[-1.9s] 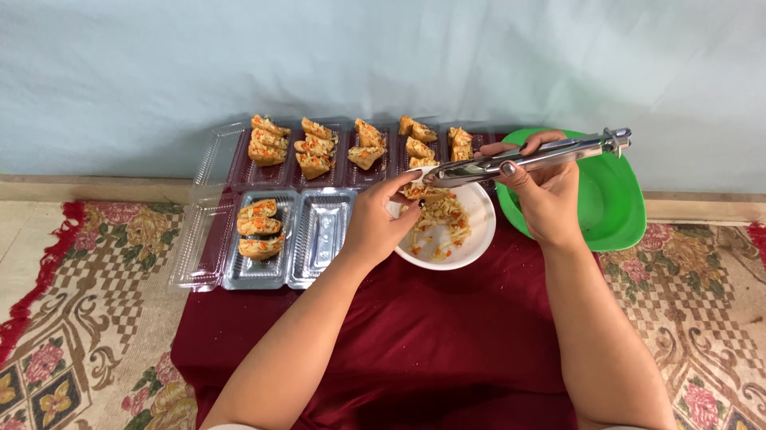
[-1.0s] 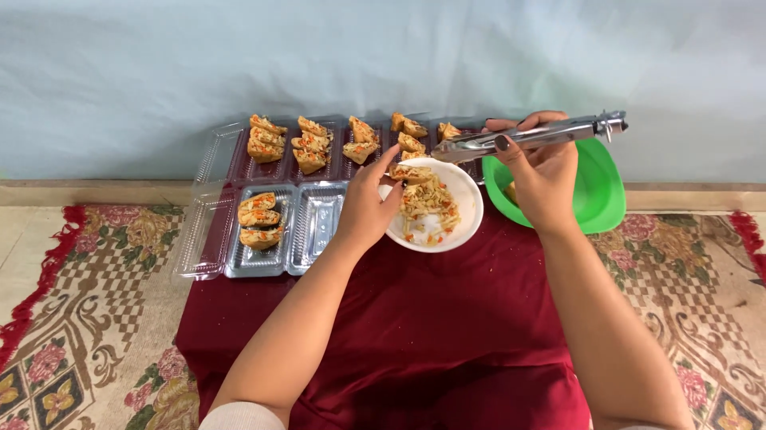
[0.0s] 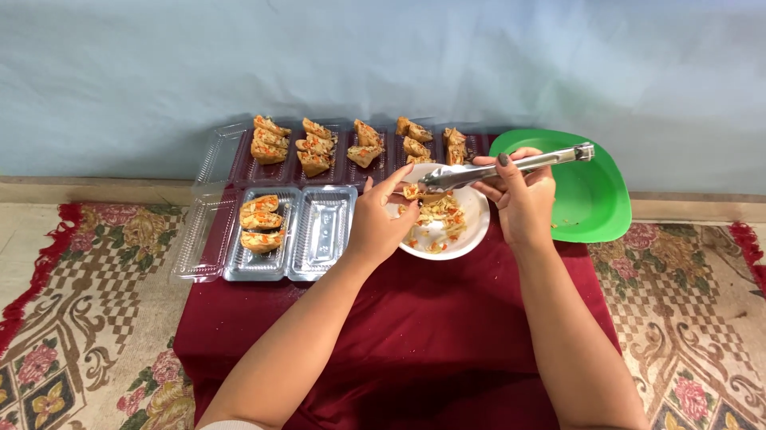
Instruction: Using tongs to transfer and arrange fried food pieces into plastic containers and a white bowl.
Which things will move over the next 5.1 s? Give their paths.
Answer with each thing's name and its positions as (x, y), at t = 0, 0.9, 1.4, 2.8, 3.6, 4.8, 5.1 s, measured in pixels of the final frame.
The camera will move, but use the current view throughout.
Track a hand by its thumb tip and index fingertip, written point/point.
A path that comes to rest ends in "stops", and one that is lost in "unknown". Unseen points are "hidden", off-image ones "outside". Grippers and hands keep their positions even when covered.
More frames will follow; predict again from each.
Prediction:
metal tongs: (505, 167) (518, 168) (511, 169) (506, 171) (506, 169) (500, 180) (521, 169)
left hand: (413, 208)/(412, 164) (415, 207)/(421, 179) (416, 209)/(418, 171) (417, 212)/(417, 177) (417, 210)/(416, 181) (411, 203)/(414, 173) (410, 207)/(405, 167)
right hand: (505, 155)/(519, 155) (509, 157)/(527, 160) (516, 157)/(525, 157) (503, 162)/(514, 161) (509, 161)/(518, 159) (464, 180)/(484, 176) (494, 160)/(513, 160)

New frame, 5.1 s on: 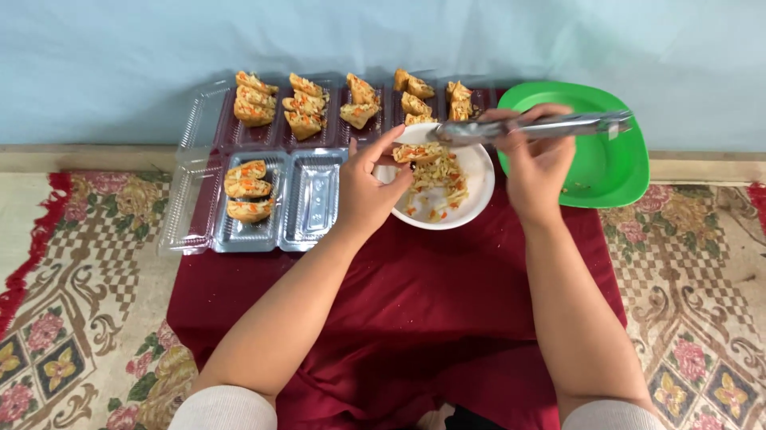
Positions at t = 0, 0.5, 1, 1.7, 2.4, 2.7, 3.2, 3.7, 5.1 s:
metal tongs: (531, 128) (509, 131) (508, 128) (519, 126) (508, 128) (509, 128) (502, 131) (505, 129) (514, 127)
left hand: (408, 172)/(401, 127) (413, 176)/(410, 134) (413, 177)/(414, 142) (408, 179)/(414, 153) (409, 178)/(407, 133) (409, 179)/(407, 134) (412, 181)/(411, 136) (409, 178)/(408, 136) (408, 178)/(405, 130)

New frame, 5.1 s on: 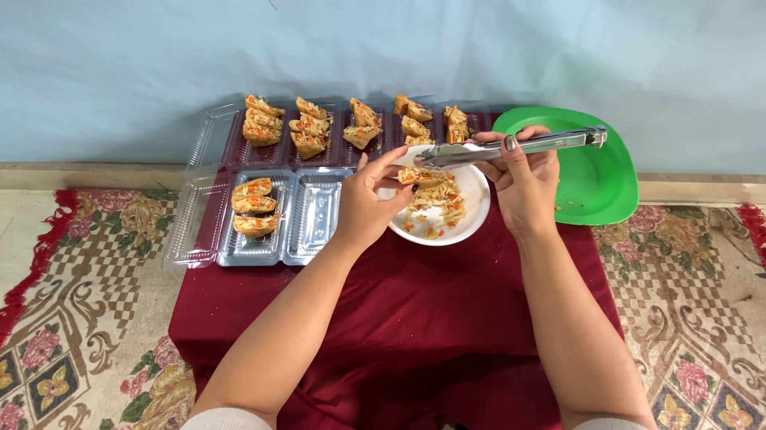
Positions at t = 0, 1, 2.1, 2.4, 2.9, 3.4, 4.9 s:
metal tongs: (510, 147) (530, 145) (347, 165) (375, 149) (598, 126) (631, 140) (508, 125)
stuffed fried tofu piece: (421, 177) (403, 163) (310, 188) (316, 187) stops
stuffed fried tofu piece: hidden hidden (533, 182) (533, 182) (533, 182) (533, 182) (411, 162)
left hand: (409, 195)/(406, 150) (394, 182)/(395, 150) (302, 196)/(314, 174) (305, 193)/(316, 174) (308, 196)/(304, 165) (371, 154)/(371, 152) (430, 187)/(408, 132)
right hand: (511, 137)/(523, 135) (508, 140)/(537, 135) (331, 183)/(337, 161) (354, 171)/(364, 147) (560, 123)/(600, 110) (595, 138)/(621, 135) (503, 116)/(518, 111)

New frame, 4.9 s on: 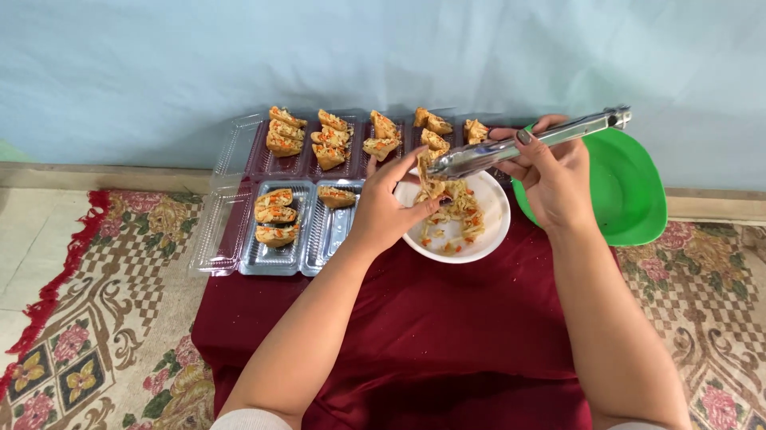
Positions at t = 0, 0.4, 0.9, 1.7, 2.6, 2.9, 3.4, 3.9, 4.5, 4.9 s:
metal tongs: (528, 142) (536, 148) (534, 160) (532, 158) (498, 177) (510, 173) (508, 172) (484, 185) (501, 178) (489, 182)
stuffed fried tofu piece: (429, 177) (428, 173) (427, 175) (423, 174) (417, 163) (419, 165) (426, 167) stops
left hand: (446, 203)/(426, 148) (433, 200)/(420, 156) (428, 199)/(420, 158) (427, 192)/(423, 169) (420, 172)/(409, 161) (422, 177)/(412, 161) (424, 179)/(420, 158) (421, 180)/(420, 155) (425, 184)/(422, 154) (422, 189)/(427, 166)
right hand: (523, 133)/(539, 128) (533, 138)/(551, 133) (512, 157)/(536, 150) (506, 162)/(516, 144) (464, 191)/(487, 165) (475, 182)/(493, 168) (471, 182)/(494, 167) (456, 196)/(470, 181) (469, 185)/(486, 173) (460, 192)/(474, 179)

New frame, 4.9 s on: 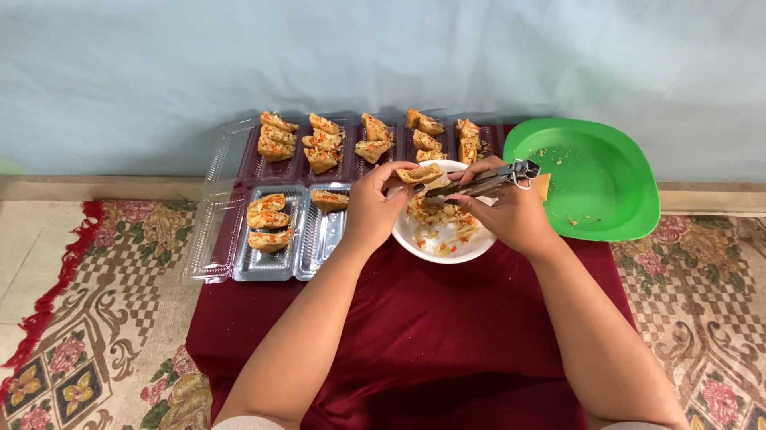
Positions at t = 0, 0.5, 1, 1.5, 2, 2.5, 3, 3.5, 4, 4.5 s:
metal tongs: (481, 183) (541, 153) (528, 158) (547, 150) (491, 175) (509, 168) (488, 180) stops
stuffed fried tofu piece: (418, 174) (416, 172) (431, 186) (429, 182) (419, 175) (418, 172) (420, 172) (414, 169) (410, 168) (416, 174)
left hand: (415, 191)/(420, 168) (408, 189)/(407, 147) (422, 200)/(429, 157) (418, 197)/(415, 144) (412, 193)/(413, 142) (410, 191)/(396, 134) (413, 192)/(419, 164) (407, 188)/(414, 158) (404, 188)/(409, 152) (419, 189)/(419, 161)
right hand: (453, 193)/(466, 180) (515, 154)/(532, 147) (510, 155)/(527, 146) (534, 142)/(548, 139) (463, 189)/(478, 176) (477, 178)/(493, 164) (458, 191)/(474, 175) (466, 183)/(480, 172) (460, 190)/(477, 177) (460, 193)/(475, 177)

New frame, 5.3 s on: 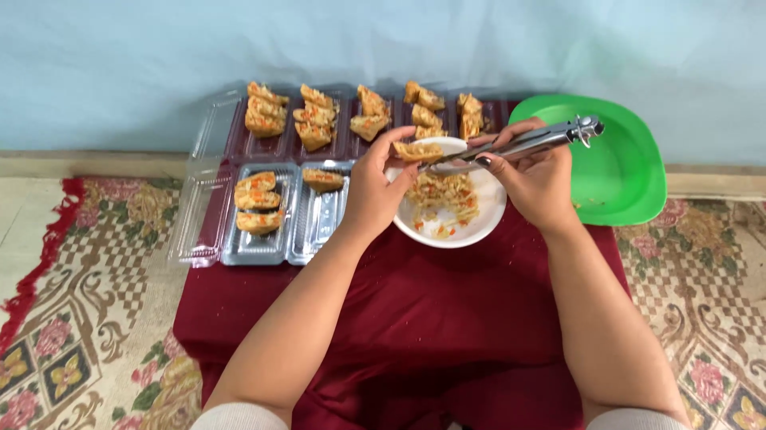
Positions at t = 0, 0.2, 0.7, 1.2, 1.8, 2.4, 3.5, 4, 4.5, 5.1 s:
metal tongs: (510, 148) (525, 140) (568, 125) (552, 129) (531, 141) (512, 147) (517, 148) (508, 151) (484, 164) (508, 150)
stuffed fried tofu piece: (418, 152) (416, 150) (421, 156) (428, 160) (425, 167) (411, 144) stops
left hand: (414, 163)/(412, 126) (419, 164)/(411, 121) (420, 170)/(404, 120) (419, 178)/(418, 124) (425, 182)/(425, 126) (403, 164)/(395, 107) (401, 164)/(389, 103) (401, 165)/(397, 110) (396, 162)/(396, 101) (408, 167)/(399, 108)
right hand: (476, 154)/(497, 142) (491, 142)/(512, 134) (557, 111)/(571, 113) (540, 131)/(553, 119) (505, 140)/(526, 130) (472, 154)/(500, 143) (477, 151)/(503, 141) (472, 155)/(494, 146) (452, 174)/(472, 165) (474, 155)/(495, 147)

